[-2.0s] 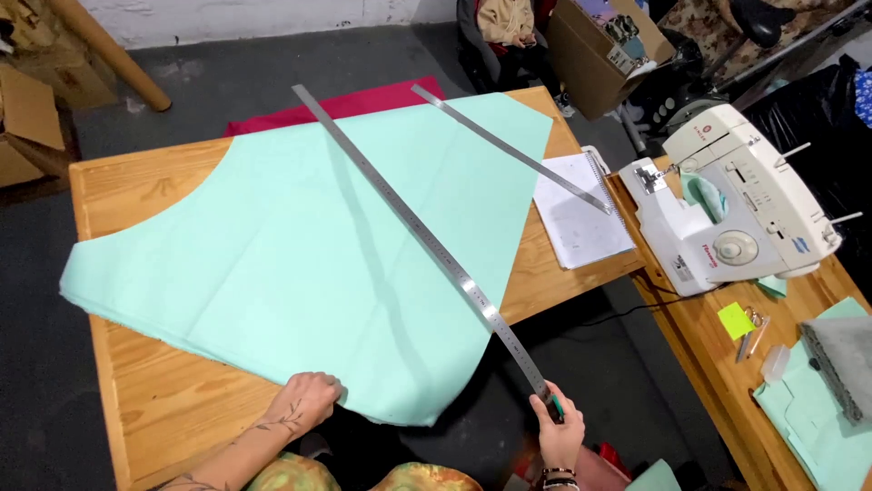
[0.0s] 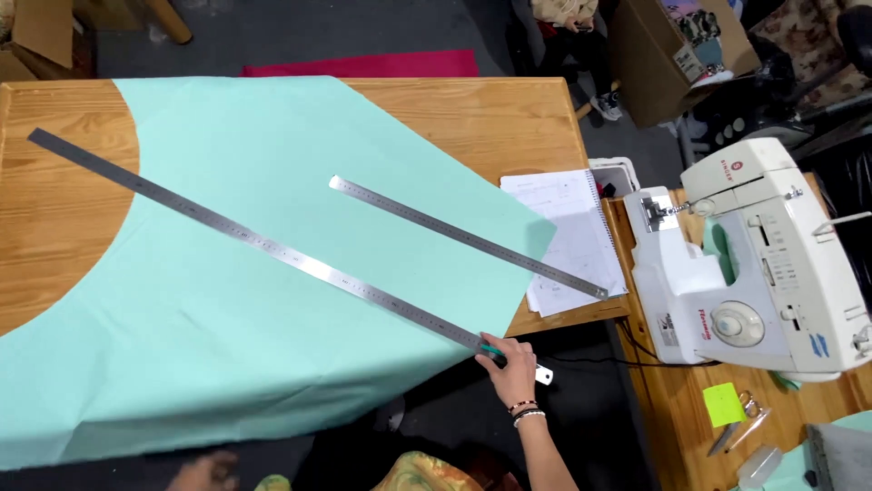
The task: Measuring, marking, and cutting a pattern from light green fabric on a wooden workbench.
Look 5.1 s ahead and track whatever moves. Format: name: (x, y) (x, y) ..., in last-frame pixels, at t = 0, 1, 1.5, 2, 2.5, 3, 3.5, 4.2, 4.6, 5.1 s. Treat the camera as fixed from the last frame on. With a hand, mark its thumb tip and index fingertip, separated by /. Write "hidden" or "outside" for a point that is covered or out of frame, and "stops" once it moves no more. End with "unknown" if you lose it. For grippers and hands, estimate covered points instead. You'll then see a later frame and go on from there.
light green fabric piece: (279, 273) (269, 251) (269, 252) (251, 274) (267, 206) (262, 176) stops
long steel ruler: (293, 258) (253, 184) (247, 160) (280, 187) (312, 184) (357, 187) (350, 160) (360, 159) (363, 167) (351, 160)
short steel ruler: (467, 239) (467, 239) (487, 215) (486, 238) (499, 211) (507, 192) stops
green pencil: (490, 351) (424, 266) (436, 209) (468, 253) (486, 275) (499, 304) (514, 296) (508, 316) (505, 320) (500, 314)
left hand: (238, 481)/(238, 457) (88, 318)/(66, 315) (87, 324)/(71, 329) (37, 344)/(16, 336) (273, 210)/(247, 167) (355, 184)/(297, 137) (365, 177)/(307, 125) (373, 165)/(312, 120) (373, 166)/(313, 121) (366, 176)/(312, 123)
right hand: (478, 355)/(482, 334) (415, 268)/(430, 239) (412, 229)/(454, 183) (445, 264)/(481, 233) (463, 282)/(499, 255) (486, 305)/(511, 285) (484, 300)/(529, 278) (511, 318)/(503, 286) (505, 324)/(502, 292) (506, 317)/(501, 298)

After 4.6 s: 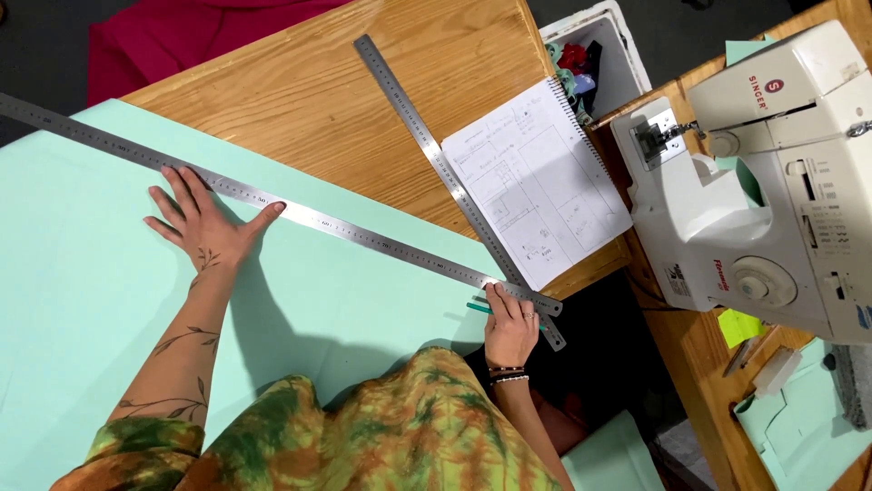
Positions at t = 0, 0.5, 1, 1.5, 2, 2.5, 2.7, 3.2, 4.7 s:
long steel ruler: (272, 205) (254, 199) (284, 210) (281, 209) (265, 203) (271, 207) (271, 207) (282, 210) (265, 203)
green pencil: (499, 314) (492, 309) (500, 307) (498, 309) (493, 307) (492, 311) (491, 310) (499, 310) (534, 286)
left hand: (283, 207)/(178, 167) (282, 213)/(179, 169) (284, 212)/(181, 174) (283, 211)/(181, 173) (289, 216)/(188, 174) (292, 217)/(184, 174) (290, 220)/(182, 176) (292, 217)/(178, 175) (305, 223)/(176, 173)
right hand: (501, 314)/(489, 285) (500, 309)/(489, 291) (511, 310)/(498, 287) (511, 312)/(495, 288) (501, 312)/(494, 292) (499, 312)/(491, 293) (499, 313)/(490, 294) (512, 316)/(495, 290) (519, 275)/(533, 284)

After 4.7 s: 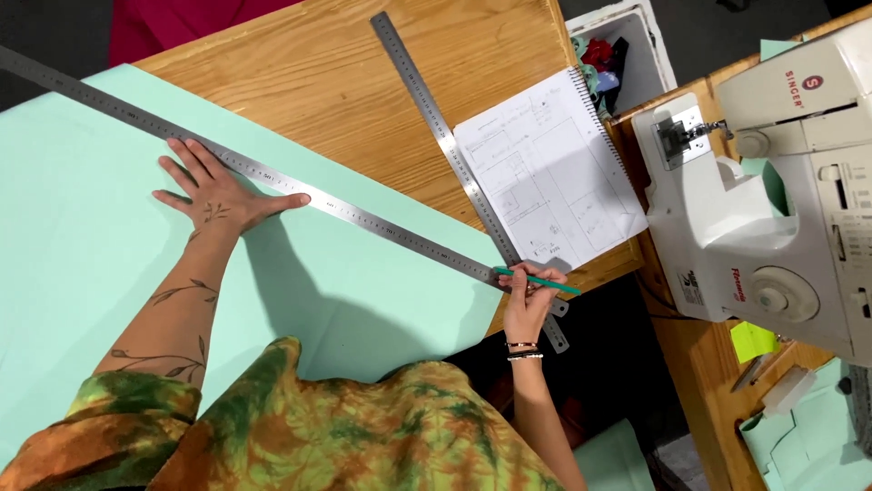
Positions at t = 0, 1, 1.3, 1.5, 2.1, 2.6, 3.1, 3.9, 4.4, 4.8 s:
light green fabric piece: (143, 259) (143, 259) (143, 259) (143, 259) (143, 259) (143, 259) (143, 259) (188, 291) (159, 310) (173, 295)
long steel ruler: (272, 179) (285, 187) (267, 175) (245, 161) (256, 163) (277, 165) (473, 167) (546, 204) stops
green pencil: (538, 281) (463, 234) (331, 164) (224, 110) (344, 108) (477, 285) (579, 347) (523, 346) (469, 352) (504, 320)
left hand: (310, 200)/(185, 142) (309, 205)/(189, 145) (311, 202)/(193, 146) (309, 205)/(196, 145) (305, 198)/(191, 142) (302, 227)/(237, 176) (273, 464)/(274, 451) (170, 416)/(130, 436) (103, 408)/(45, 413) (68, 375)/(42, 383)
right hand: (523, 268)/(538, 279) (436, 234)/(451, 233) (306, 173)/(322, 165) (198, 122)/(216, 114) (320, 122)/(327, 108) (471, 285)/(478, 279) (576, 324)/(569, 338) (513, 349)/(520, 346) (439, 374)/(429, 343) (450, 347)/(462, 298)

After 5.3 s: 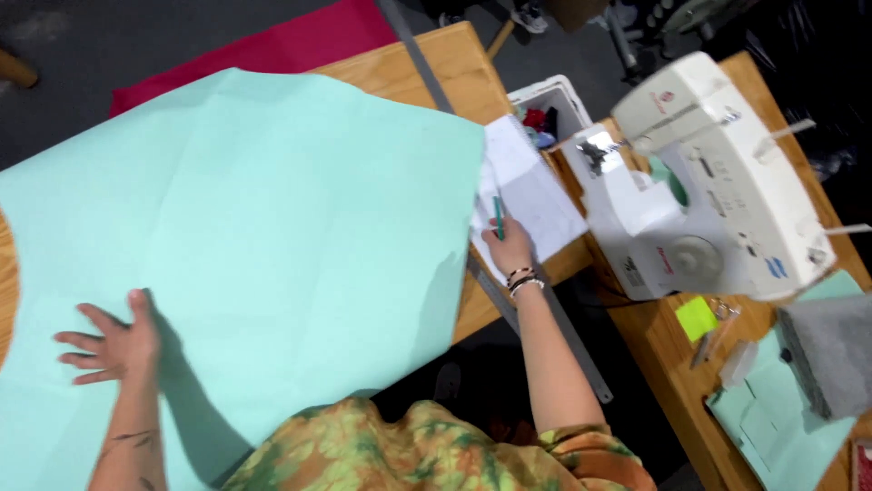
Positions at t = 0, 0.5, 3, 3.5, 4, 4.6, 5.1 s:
light green fabric piece: (238, 266) (361, 229) (193, 269) (187, 288) (187, 288) (187, 288) (196, 316)
green pencil: (499, 218) (721, 352) hidden hidden hidden hidden hidden
metal scissors: hidden hidden hidden hidden (521, 382) (464, 389) (415, 476)
left hand: (130, 291)/(77, 308) (349, 371)/(355, 376) (322, 391)/(332, 392) (258, 377)/(241, 375) outside/(421, 482) outside/(196, 488) outside
right hand: (487, 231)/(490, 226) (704, 365)/(717, 362) unknown

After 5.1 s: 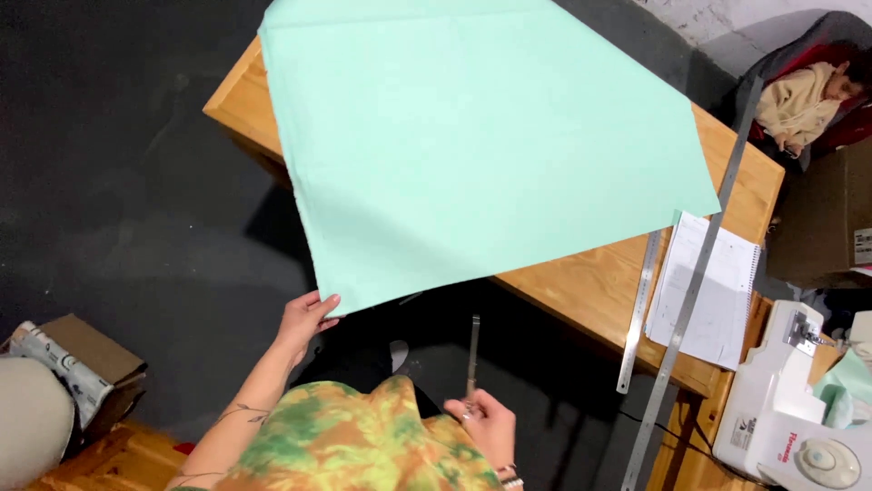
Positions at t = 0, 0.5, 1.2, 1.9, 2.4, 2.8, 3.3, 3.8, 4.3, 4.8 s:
light green fabric piece: (463, 136) (466, 136) (468, 151) (467, 149) (470, 146) (471, 144) (460, 135) (457, 134) (463, 122) (468, 119)
metal scissors: (471, 375) (364, 368) (345, 354) (337, 339) (337, 324) (333, 311) (324, 297) (316, 283) (312, 261) (311, 246)
left hand: (340, 298)/(328, 304) (333, 312)/(337, 312) (329, 307)/(324, 317) (326, 314)/(325, 323) (325, 321)/(325, 329) (321, 328)/(319, 336) (307, 335)/(302, 339) (297, 339)/(289, 342) (296, 345)/(288, 347) (295, 349)/(286, 351)
right hand: (450, 404)/(472, 419) (356, 395)/(366, 397) (324, 374)/(344, 393) (314, 359)/(339, 382) (315, 347)/(338, 370) (313, 334)/(338, 358) (303, 320)/(327, 346) (298, 306)/(322, 331) (294, 284)/(316, 309) (294, 268)/(318, 294)

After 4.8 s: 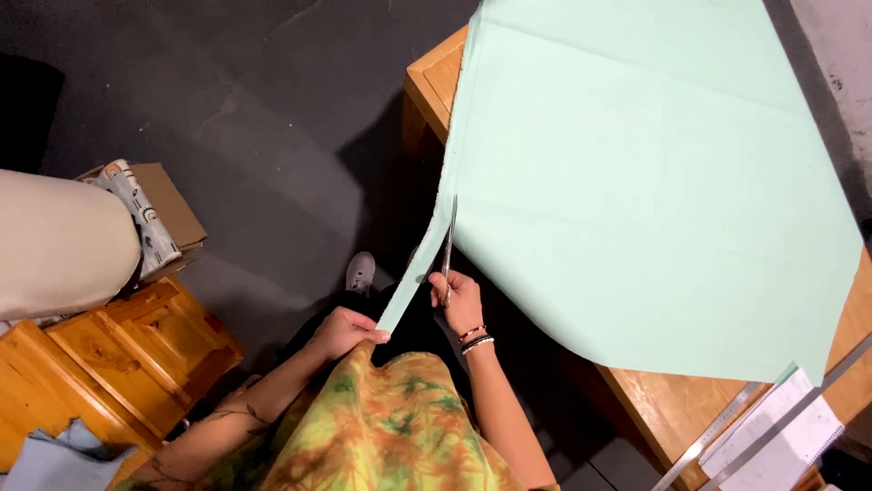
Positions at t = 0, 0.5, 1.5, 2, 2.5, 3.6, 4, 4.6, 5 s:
light green fabric piece: (654, 191) (654, 189) (654, 186) (662, 185) (661, 176) (660, 172) (660, 172) (661, 182) (657, 186)
metal scissors: (448, 254) (451, 245) (457, 209) (463, 190) (464, 165) (465, 125) (469, 108) (474, 78) (481, 105)
left hand: (392, 341)/(375, 329) (389, 345)/(372, 334) (381, 342)/(366, 334) (370, 344)/(366, 339) (374, 337)/(359, 334) (366, 341)/(355, 347) (367, 341)/(347, 346) (367, 327)/(361, 332) (340, 332)/(348, 339)
right hand: (426, 270)/(434, 302) (430, 259)/(438, 293) (438, 225)/(446, 258) (443, 204)/(448, 240) (442, 181)/(447, 218) (448, 142)/(455, 185) (451, 123)/(458, 168) (454, 115)/(467, 157) (467, 133)/(488, 168)

